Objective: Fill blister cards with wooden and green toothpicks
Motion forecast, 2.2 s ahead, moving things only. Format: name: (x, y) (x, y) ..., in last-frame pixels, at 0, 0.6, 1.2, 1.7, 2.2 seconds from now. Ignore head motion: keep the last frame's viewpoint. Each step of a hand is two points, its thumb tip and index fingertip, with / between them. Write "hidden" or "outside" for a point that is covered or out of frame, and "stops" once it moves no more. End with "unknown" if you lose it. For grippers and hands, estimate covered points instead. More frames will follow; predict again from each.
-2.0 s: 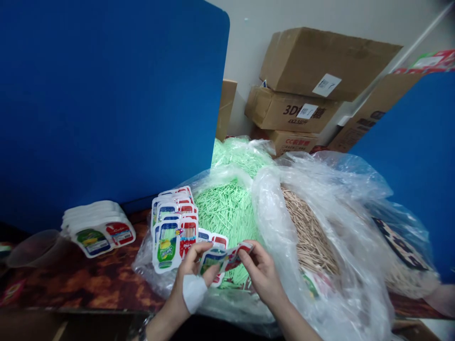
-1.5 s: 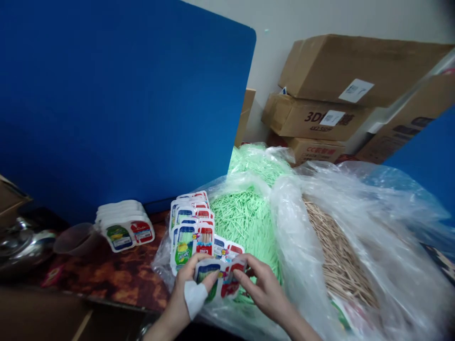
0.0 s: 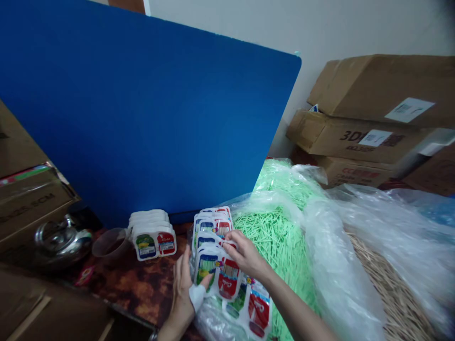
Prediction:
stack of filled cola-print pouches: (217, 265) (218, 281) (255, 295) (257, 308) (258, 307)
left hand: (203, 270)/(186, 245) (205, 288)/(208, 265) (239, 307)/(239, 272) (242, 313)/(241, 274) (242, 312)/(242, 279)
right hand: (226, 244)/(225, 246) (226, 296)/(235, 253) (262, 316)/(276, 271) (266, 324)/(279, 276) (270, 313)/(276, 276)

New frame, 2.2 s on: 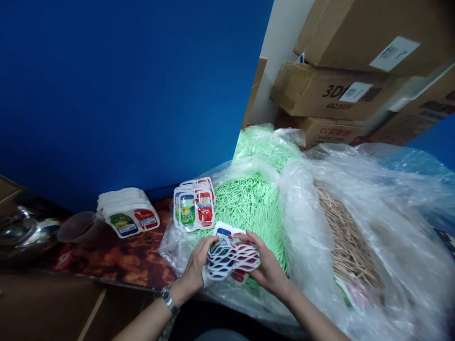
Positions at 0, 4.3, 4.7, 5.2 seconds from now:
stack of filled cola-print pouches: (232, 258) outside hidden hidden
left hand: (220, 263)/(219, 239) (282, 304)/(282, 289) (184, 219)/(175, 204) (184, 210)/(166, 192)
right hand: (242, 260)/(247, 231) outside/(448, 337) (211, 192)/(215, 176) (200, 181)/(201, 181)

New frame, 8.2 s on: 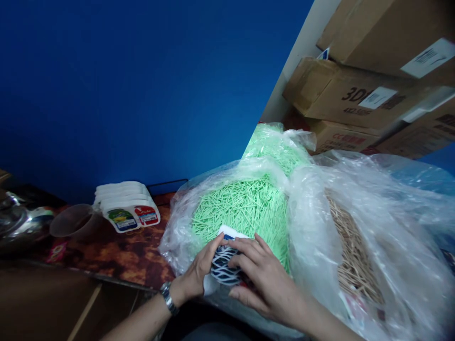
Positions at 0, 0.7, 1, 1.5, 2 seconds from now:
right hand: (230, 295)/(231, 272) (239, 293)/(229, 264) (241, 295)/(229, 269) (242, 285)/(232, 270) (230, 296)/(227, 263)

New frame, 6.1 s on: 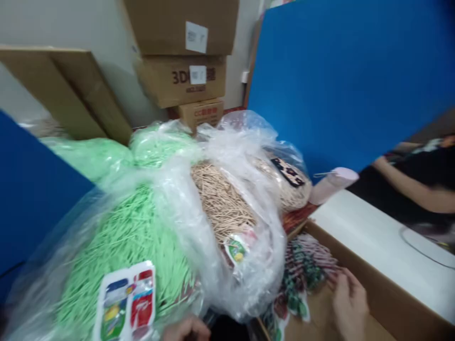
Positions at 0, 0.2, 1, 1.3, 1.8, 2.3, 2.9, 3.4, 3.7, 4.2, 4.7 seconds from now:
stack of empty cola-print pouches: (127, 305) (127, 305) (126, 308) (128, 309) (105, 307) (55, 317) outside (53, 307) (108, 263) (120, 251) (109, 254)
empty cola-print pouch: hidden hidden hidden hidden hidden hidden hidden hidden hidden (118, 252) (81, 286)
right hand: (337, 271)/(339, 264) (277, 263)/(280, 251) (131, 284)/(137, 268) (125, 287)/(133, 273) (107, 286)/(112, 280) (135, 304)/(132, 294) outside (119, 294)/(114, 282) (119, 242)/(132, 234) (130, 224)/(132, 225) (93, 245)/(103, 240)

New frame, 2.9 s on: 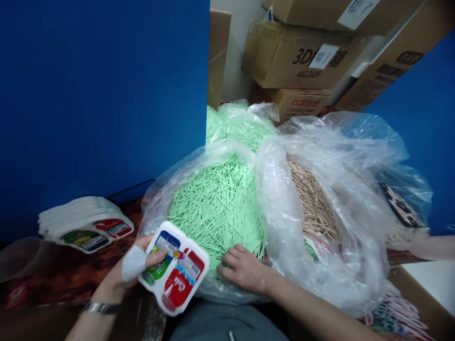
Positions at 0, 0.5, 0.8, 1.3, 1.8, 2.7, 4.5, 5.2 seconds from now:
stack of empty cola-print pouches: (173, 267) (190, 216) (214, 204) (217, 199) stops
empty cola-print pouch: hidden hidden hidden (218, 200) (222, 214) (225, 215) (278, 188) (272, 208)
left hand: (170, 253)/(173, 247) (187, 210)/(185, 205) (211, 196)/(208, 194) (211, 193)/(198, 178) (221, 201)/(217, 193) (221, 225)/(218, 208) (288, 182)/(281, 181) unknown
right hand: (226, 272)/(222, 275) (231, 232)/(224, 221) (226, 193)/(232, 191) (231, 182)/(230, 184) (238, 189)/(236, 188) (232, 214)/(232, 212) (278, 224)/(298, 206) (290, 234)/(284, 223)

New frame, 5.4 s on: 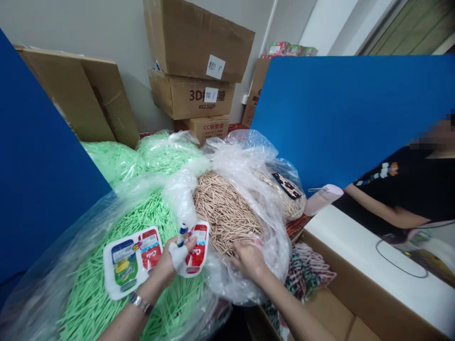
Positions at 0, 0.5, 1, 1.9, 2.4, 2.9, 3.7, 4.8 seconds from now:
empty cola-print pouch: (193, 248) (216, 296) (213, 295) (211, 295) (211, 293) (212, 293) (198, 280) (193, 297)
left hand: (200, 242)/(197, 244) (201, 287)/(203, 297) (197, 289)/(201, 296) (194, 290)/(198, 296) (195, 288)/(199, 296) (192, 291)/(197, 297) (203, 276)/(202, 282) (204, 306)/(195, 316)
right hand: (236, 254)/(235, 251) (228, 268)/(233, 258) (225, 256)/(230, 249) (231, 231)/(228, 232) (228, 251)/(223, 232) (222, 237)/(214, 220) (212, 260)/(205, 257) (224, 232)/(221, 232)

